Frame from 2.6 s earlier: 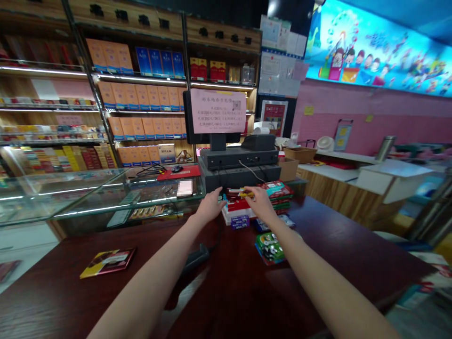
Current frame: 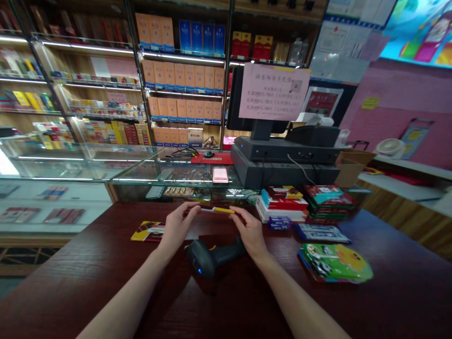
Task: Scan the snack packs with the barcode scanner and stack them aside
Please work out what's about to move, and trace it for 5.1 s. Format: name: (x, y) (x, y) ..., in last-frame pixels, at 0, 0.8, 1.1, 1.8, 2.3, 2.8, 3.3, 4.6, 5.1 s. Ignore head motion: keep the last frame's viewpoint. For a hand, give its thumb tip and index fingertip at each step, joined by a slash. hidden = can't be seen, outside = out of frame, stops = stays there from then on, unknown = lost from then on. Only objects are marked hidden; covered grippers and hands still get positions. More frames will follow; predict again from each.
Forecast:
red and yellow snack pack: (215, 209) (216, 213) (216, 214) (200, 206) (194, 205) (194, 204) (193, 206) (209, 213) (214, 212)
black handheld barcode scanner: (212, 257) (212, 257) (212, 257) (212, 257) (211, 256) (214, 239) (214, 237) (211, 255) (211, 255)
left hand: (198, 207)/(199, 205) (200, 218)/(202, 194) (200, 221)/(205, 198) (186, 215)/(187, 196) (180, 215)/(181, 195) (180, 215)/(180, 195) (181, 215)/(181, 196) (193, 218)/(196, 200) (197, 219)/(201, 199)
right hand: (233, 215)/(229, 208) (233, 212)/(230, 211) (232, 213)/(229, 210) (225, 252)/(220, 223) (223, 275)/(212, 239) (220, 255)/(215, 232) (219, 252)/(216, 232) (226, 226)/(225, 213) (226, 224)/(225, 212)

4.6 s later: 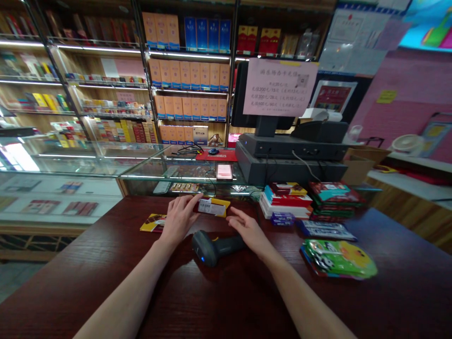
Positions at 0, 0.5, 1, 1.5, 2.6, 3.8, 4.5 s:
red and yellow snack pack: (213, 206) (217, 205) (216, 205) (222, 206) (187, 205) (156, 231) (159, 222)
left hand: (197, 212)/(200, 194) (201, 213)/(205, 193) (201, 205)/(201, 199) (206, 212)/(203, 196) (170, 216)/(175, 197) (146, 230)/(157, 208) (149, 232)/(156, 214)
right hand: (229, 219)/(228, 208) (229, 218)/(228, 207) (230, 213)/(230, 206) (235, 218)/(235, 199) (204, 215)/(199, 195) (173, 227)/(172, 216) (164, 236)/(166, 214)

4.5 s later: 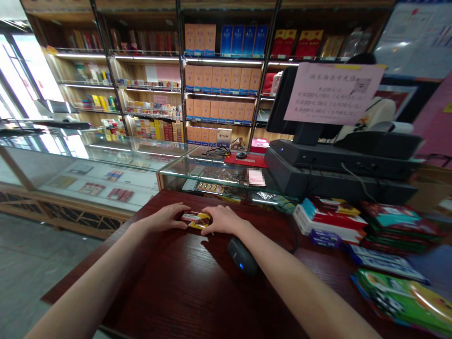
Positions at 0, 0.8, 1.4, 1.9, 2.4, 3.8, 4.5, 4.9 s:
red and yellow snack pack: (333, 206) (333, 206) (333, 206) (333, 206) (333, 206) (331, 204) (315, 204) (286, 202)
left hand: (186, 227)/(191, 210) (186, 227)/(192, 208) (196, 218)/(201, 202) (232, 213)/(239, 207) (279, 216)/(283, 204) (318, 210)/(316, 193) (303, 214)/(299, 192) (273, 208)/(272, 190)
right hand: (201, 233)/(201, 212) (205, 229)/(201, 208) (216, 222)/(209, 206) (255, 222)/(246, 211) (310, 219)/(300, 208) (351, 216)/(348, 201) (338, 218)/(337, 203) (307, 217)/(303, 205)

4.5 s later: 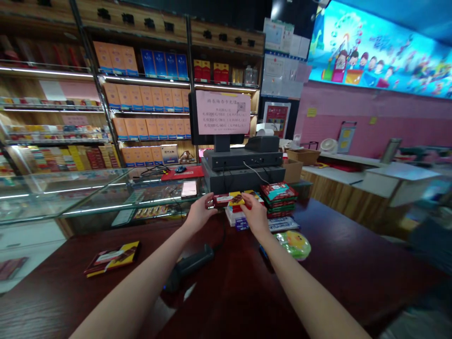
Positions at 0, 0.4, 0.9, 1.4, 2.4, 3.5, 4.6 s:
red and yellow snack pack: (228, 200) (204, 206) (184, 216) (176, 222) (166, 226) (162, 223) (170, 225)
black handheld barcode scanner: (188, 266) (188, 266) (188, 266) (188, 266) (184, 271) (187, 250) (182, 274)
left hand: (218, 211)/(215, 194) (190, 216)/(191, 199) (166, 226)/(168, 213) (162, 235)/(159, 209) (150, 237)/(152, 215) (149, 236)/(147, 215) (155, 236)/(154, 215)
right hand: (242, 205)/(240, 194) (220, 213)/(217, 204) (201, 219)/(198, 216) (192, 218)/(190, 216) (187, 283)/(180, 244) (188, 262)/(184, 244) (193, 235)/(192, 227)

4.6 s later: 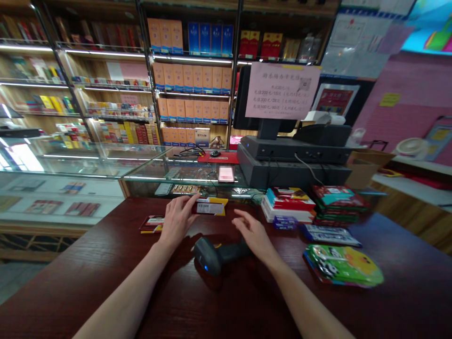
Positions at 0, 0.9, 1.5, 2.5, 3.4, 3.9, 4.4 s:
red and yellow snack pack: (210, 206) (221, 207) (222, 212) (185, 205) (161, 221) stops
left hand: (196, 213)/(198, 194) (205, 211)/(206, 202) (206, 219)/(205, 199) (168, 217)/(170, 197) (142, 230)/(150, 212) (140, 230)/(150, 213) (139, 231)/(149, 208)
right hand: (234, 222)/(231, 213) (235, 216)/(234, 208) (236, 222)/(234, 203) (202, 216)/(196, 195) (176, 231)/(176, 212) (173, 234)/(175, 214) (173, 234)/(175, 213)

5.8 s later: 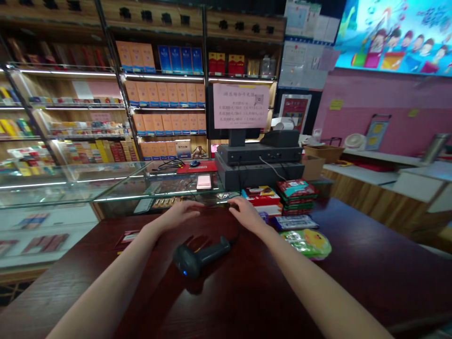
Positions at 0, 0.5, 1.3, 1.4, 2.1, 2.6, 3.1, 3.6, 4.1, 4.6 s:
red and yellow snack pack: (261, 191) (261, 191) (258, 191) (258, 192) (254, 195) (253, 197) (249, 197) (236, 201) (210, 211) (201, 218)
left hand: (200, 213)/(204, 208) (229, 207)/(233, 199) (256, 208)/(252, 191) (257, 208)/(252, 192) (245, 214)/(245, 197) (244, 203)/(242, 194) (243, 203)/(245, 193) (229, 206)/(235, 197) (197, 217)/(204, 203) (186, 228)/(191, 214)
right hand: (231, 209)/(226, 203) (257, 200)/(251, 196) (262, 201)/(265, 189) (262, 201)/(265, 189) (262, 206)/(259, 195) (263, 202)/(260, 195) (260, 202)/(256, 191) (250, 207)/(245, 194) (221, 218)/(215, 202) (214, 225)/(206, 210)

